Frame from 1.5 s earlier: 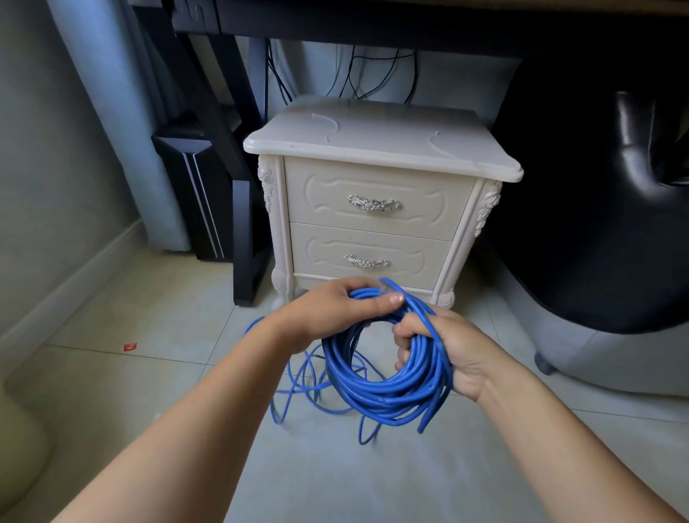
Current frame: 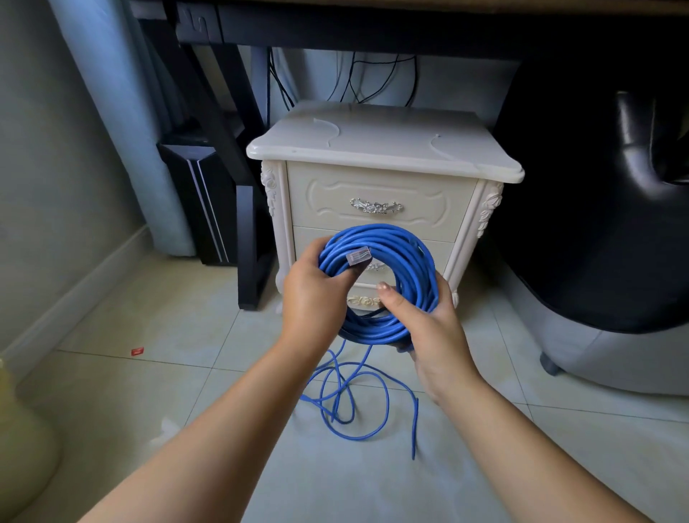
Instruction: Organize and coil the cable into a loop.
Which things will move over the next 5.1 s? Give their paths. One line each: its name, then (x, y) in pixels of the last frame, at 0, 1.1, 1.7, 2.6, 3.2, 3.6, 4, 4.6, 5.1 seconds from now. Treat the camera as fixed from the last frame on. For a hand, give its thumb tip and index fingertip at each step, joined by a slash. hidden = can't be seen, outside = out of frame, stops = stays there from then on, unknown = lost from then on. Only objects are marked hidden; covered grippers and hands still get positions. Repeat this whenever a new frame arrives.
blue ethernet cable: (379, 286) (400, 325) (387, 282) (394, 325) (365, 279) (402, 292) (398, 321) (390, 330) (378, 277)
left hand: (364, 253)/(352, 239) (385, 310)/(396, 286) (369, 276)/(361, 265) (379, 317)/(383, 283) (346, 277)/(339, 261) (397, 300)/(371, 274) (406, 344)/(401, 256) (379, 319)/(376, 301) (360, 281)/(356, 266)
right hand: (375, 288)/(400, 263) (414, 317)/(393, 259) (394, 288)/(413, 254) (394, 319)/(391, 264) (410, 265)/(386, 257) (400, 306)/(410, 287) (417, 318)/(404, 282) (391, 323)/(393, 279) (377, 306)/(396, 277)

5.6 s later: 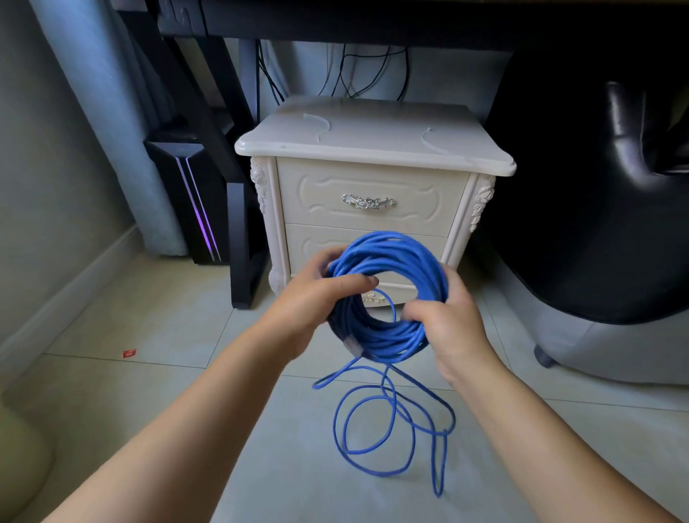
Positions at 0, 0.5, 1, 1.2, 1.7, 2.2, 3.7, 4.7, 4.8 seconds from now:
blue ethernet cable: (386, 297) (386, 323) (382, 299) (374, 287) (376, 286) (394, 301) (383, 346) (416, 339) (417, 336)
left hand: (379, 290)/(366, 256) (374, 315)/(382, 281) (365, 290)/(358, 273) (354, 281)/(345, 273) (364, 285)/(359, 288) (352, 249)/(367, 263) (372, 331)/(383, 318) (353, 302)/(357, 289) (332, 276)/(329, 273)
right hand: (402, 314)/(406, 270) (406, 319)/(379, 266) (391, 288)/(404, 237) (404, 266)/(401, 246) (373, 297)/(395, 275) (419, 314)/(421, 292) (403, 354)/(402, 342) (429, 337)/(426, 346) (431, 333)/(423, 340)

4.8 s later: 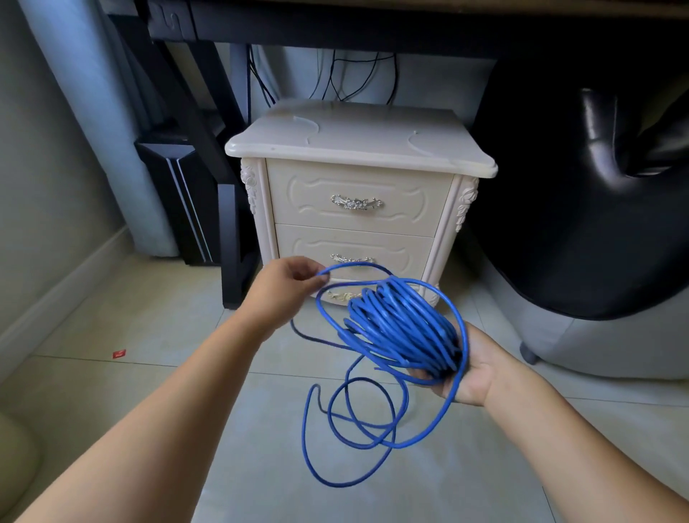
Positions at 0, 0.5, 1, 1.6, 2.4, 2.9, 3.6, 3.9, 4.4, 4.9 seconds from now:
blue ethernet cable: (401, 330) (399, 294) (373, 278) (355, 313) (372, 296) (376, 320) (347, 276) (371, 278) (372, 318) (362, 315)
left hand: (319, 274)/(317, 271) (414, 348)/(423, 310) (362, 289)/(351, 268) (340, 314)/(345, 291) (360, 293)/(361, 283) (360, 307)/(373, 268) (331, 280)/(323, 264) (360, 289)/(344, 276) (377, 329)/(377, 256) (347, 312)/(345, 289)
right hand: (414, 327)/(406, 334) (409, 311)/(391, 302) (391, 316)/(382, 312) (368, 302)/(380, 250) (391, 299)/(397, 271) (377, 311)/(367, 260) (378, 264)/(392, 246) (382, 289)/(398, 270) (380, 313)/(366, 269) (367, 311)/(369, 265)

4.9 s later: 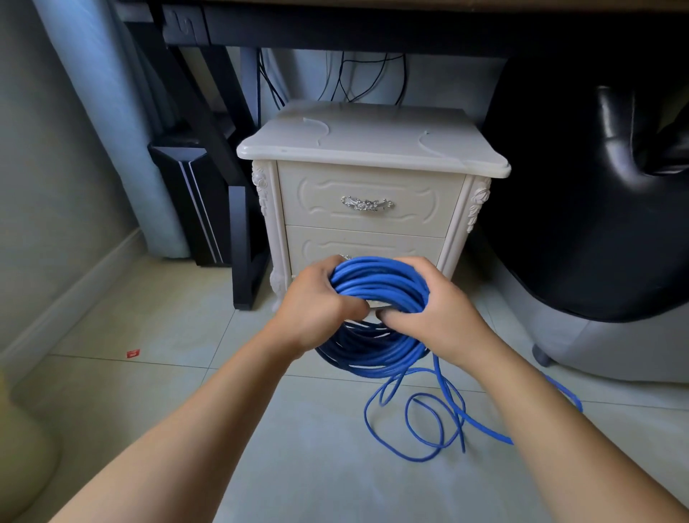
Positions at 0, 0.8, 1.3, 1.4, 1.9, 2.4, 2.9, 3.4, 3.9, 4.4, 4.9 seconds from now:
blue ethernet cable: (376, 317) (391, 273) (382, 323) (382, 327) (371, 292) (384, 282) (395, 303) (382, 328) (363, 282) (397, 271) (376, 319)
left hand: (361, 314)/(359, 291) (379, 287)/(381, 290) (374, 317)/(388, 263) (363, 313)/(379, 281) (346, 290)/(339, 277) (371, 295)/(360, 284) (384, 305)/(368, 232) (361, 323)/(358, 304) (339, 288)/(334, 278) (373, 272)/(378, 251) (362, 305)/(367, 265)
right hand: (381, 313)/(383, 267) (402, 292)/(415, 273) (396, 319)/(375, 265) (391, 320)/(376, 255) (417, 250)/(402, 237) (389, 283)/(409, 267) (409, 297)/(407, 259) (389, 306)/(387, 263) (379, 276)/(390, 264) (414, 293)/(422, 254) (390, 313)/(381, 261)

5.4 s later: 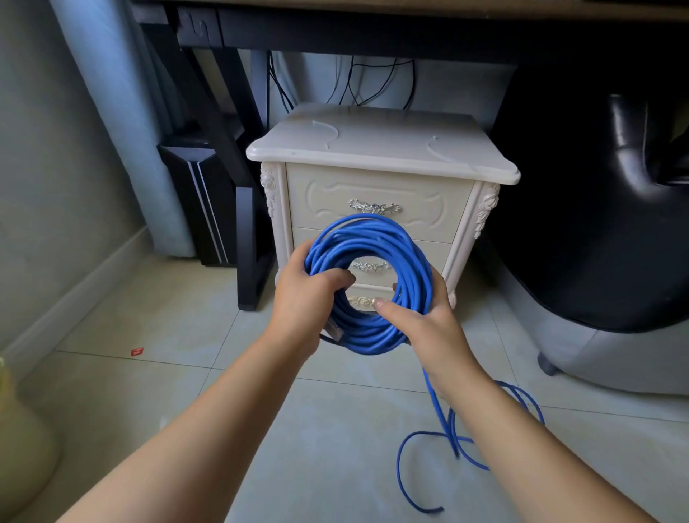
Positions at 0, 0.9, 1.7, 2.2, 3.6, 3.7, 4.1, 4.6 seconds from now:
blue ethernet cable: (369, 284) (383, 328) (374, 275) (391, 294) (396, 288) (395, 292) (389, 328) (369, 274)
left hand: (349, 281)/(345, 249) (365, 321)/(382, 277) (355, 284)/(348, 277) (377, 288)/(357, 240) (371, 291)/(376, 256) (364, 273)/(376, 250) (371, 317)/(372, 289) (349, 280)/(343, 262)
right hand: (372, 302)/(402, 257) (393, 327)/(381, 271) (390, 277)/(406, 247) (406, 308)/(414, 254) (415, 307)/(421, 272) (418, 309)/(418, 268) (401, 320)/(392, 271) (383, 290)/(395, 260)

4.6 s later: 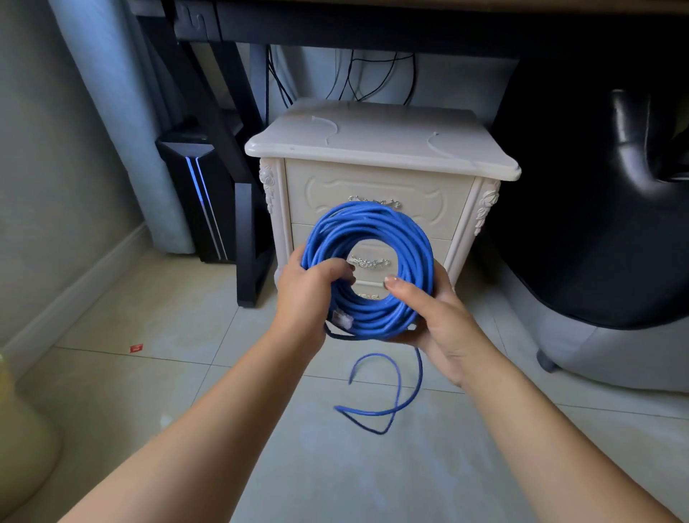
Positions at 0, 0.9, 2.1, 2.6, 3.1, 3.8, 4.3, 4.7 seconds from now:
blue ethernet cable: (368, 271) (383, 337) (395, 285) (388, 325) (376, 280) (394, 295) (394, 319) (363, 273)
left hand: (348, 276)/(342, 258) (370, 328)/(383, 278) (377, 286)/(363, 267) (367, 320)/(380, 279) (343, 281)/(339, 267) (348, 235)/(379, 243) (366, 311)/(373, 281) (344, 277)/(339, 261)
right hand: (382, 287)/(394, 257) (398, 332)/(380, 279) (411, 298)/(422, 251) (401, 319)/(393, 265) (397, 281)/(390, 263) (426, 307)/(414, 276) (404, 294)/(399, 258) (379, 282)/(389, 267)

